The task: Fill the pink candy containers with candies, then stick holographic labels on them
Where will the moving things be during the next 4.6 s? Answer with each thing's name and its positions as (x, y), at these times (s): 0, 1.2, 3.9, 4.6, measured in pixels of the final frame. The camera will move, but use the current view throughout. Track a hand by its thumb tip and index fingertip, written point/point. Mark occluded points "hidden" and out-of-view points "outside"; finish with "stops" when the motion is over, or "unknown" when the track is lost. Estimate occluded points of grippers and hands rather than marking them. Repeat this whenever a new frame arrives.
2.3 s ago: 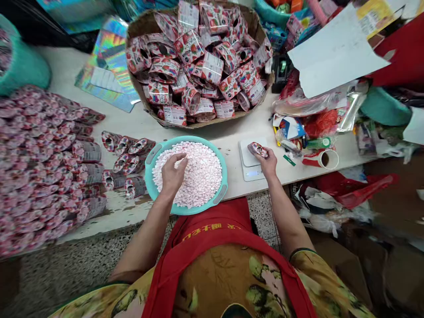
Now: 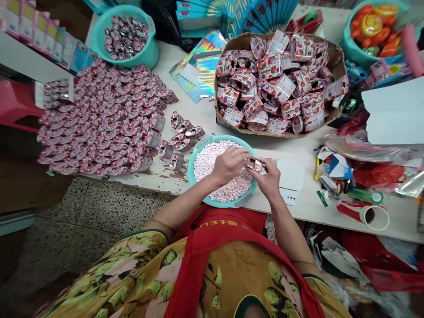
pink candy pouch: (256, 165) (198, 116) stops
pink candy pouch: hidden (271, 119) (242, 174) (238, 168)
left hand: (249, 160)/(252, 158) (204, 131)/(204, 126) (272, 154)/(271, 163) (231, 133)/(227, 148)
right hand: (249, 168)/(253, 160) (271, 119)/(275, 115) (226, 177)/(233, 173) (227, 171)/(231, 161)

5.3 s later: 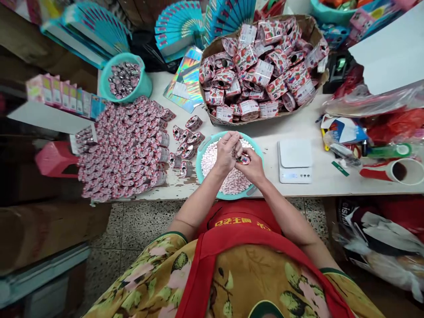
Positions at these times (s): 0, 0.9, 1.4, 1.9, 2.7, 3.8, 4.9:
pink candy pouch: (243, 158) (296, 149) stops
pink candy pouch: hidden hidden (260, 73) (285, 86) (297, 147) (230, 152) (235, 150)
left hand: (237, 126)/(238, 138) (232, 151)/(230, 147) (235, 152)/(234, 154) (220, 144)/(223, 149) (224, 143)/(224, 148) (220, 124)/(221, 138) (229, 118)/(229, 134)
right hand: (235, 162)/(236, 153) (287, 152)/(295, 147) (257, 87)/(267, 64) (279, 88)/(281, 81) (295, 148)/(303, 140) (227, 158)/(228, 150) (228, 155)/(231, 146)

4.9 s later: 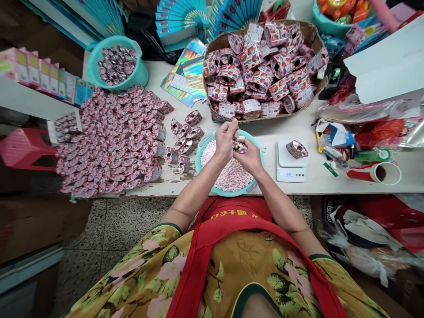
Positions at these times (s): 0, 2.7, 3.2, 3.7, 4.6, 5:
pink candy pouch: (240, 147) hidden hidden (299, 151) stops
pink candy pouch: hidden hidden (212, 154) (247, 155) (320, 156) (302, 150)
left hand: (237, 114)/(235, 130) (229, 148)/(226, 145) unknown

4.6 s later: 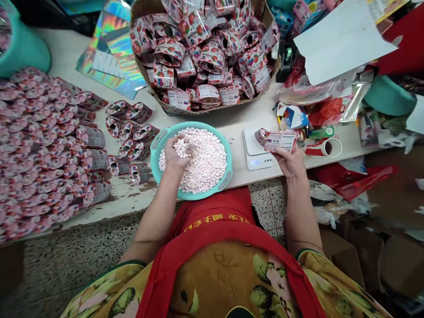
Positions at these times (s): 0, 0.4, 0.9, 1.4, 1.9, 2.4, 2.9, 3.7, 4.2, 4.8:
pink candy pouch: (281, 141) (263, 138) (206, 150) (193, 152) (192, 149) (195, 151) (199, 150) (209, 147) (221, 156) (203, 155)
left hand: (180, 137)/(182, 139) (179, 137)/(180, 142) (168, 121)/(173, 135) (169, 125)/(176, 139) (164, 117)/(175, 135) (176, 120)/(184, 134) (192, 123)/(195, 144) (182, 118)/(191, 125) (194, 136)/(191, 145) (178, 118)/(189, 137)
right hand: (276, 149)/(282, 137) (266, 142)/(270, 132) (201, 155)/(200, 142) (190, 159)/(188, 151) (189, 157)/(190, 149) (189, 158)/(191, 150) (196, 156)/(197, 151) (204, 155)/(207, 142) (214, 162)/(217, 150) (197, 160)/(195, 149)

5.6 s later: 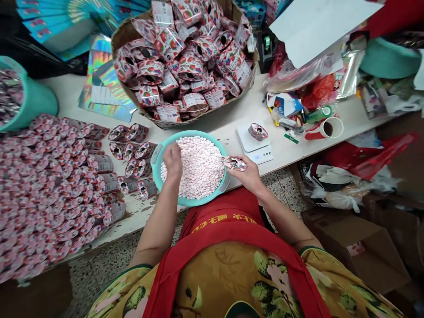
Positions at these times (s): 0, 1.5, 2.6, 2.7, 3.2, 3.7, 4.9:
pink candy pouch: (258, 133) (233, 118) (114, 166) stops
pink candy pouch: (234, 163) (268, 138) (249, 132) (249, 132) (261, 134) (222, 120) (102, 146)
pink candy pouch: hidden hidden (195, 93) (207, 84) (289, 150) (273, 144) (230, 151)
left hand: (180, 143)/(180, 153) (230, 122)/(231, 123) (150, 152)/(149, 152) (171, 147)/(169, 145) (257, 134)/(259, 133) (217, 126)/(218, 126) (145, 146)/(149, 148)
right hand: (227, 170)/(230, 158) (262, 141)/(269, 134) (194, 105)/(194, 91) (205, 94)/(211, 81) (291, 149)/(295, 149) (276, 142)/(274, 137) (231, 148)/(233, 141)

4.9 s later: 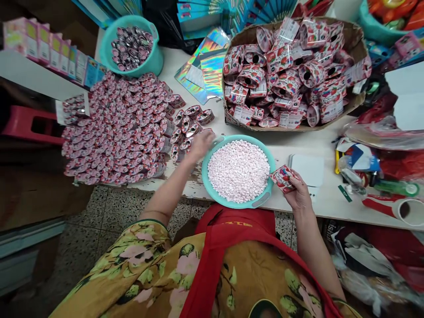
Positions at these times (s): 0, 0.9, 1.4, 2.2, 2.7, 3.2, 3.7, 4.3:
pink candy pouch: (284, 178) (267, 175) (247, 174) (248, 166) (249, 168) (261, 179) (269, 177) (252, 173)
left hand: (211, 134)/(212, 137) (237, 152)/(236, 155) (245, 151)/(241, 156) (246, 136)/(243, 151) (250, 137)/(251, 147) (247, 145)/(245, 148) (248, 154)/(242, 162) (247, 140)/(248, 159)
right hand: (288, 178)/(290, 171) (259, 178)/(266, 168) (242, 178)/(242, 166) (240, 170)/(244, 161) (241, 170)/(246, 164) (252, 183)/(257, 170) (260, 181)/(266, 170) (244, 175)/(245, 167)

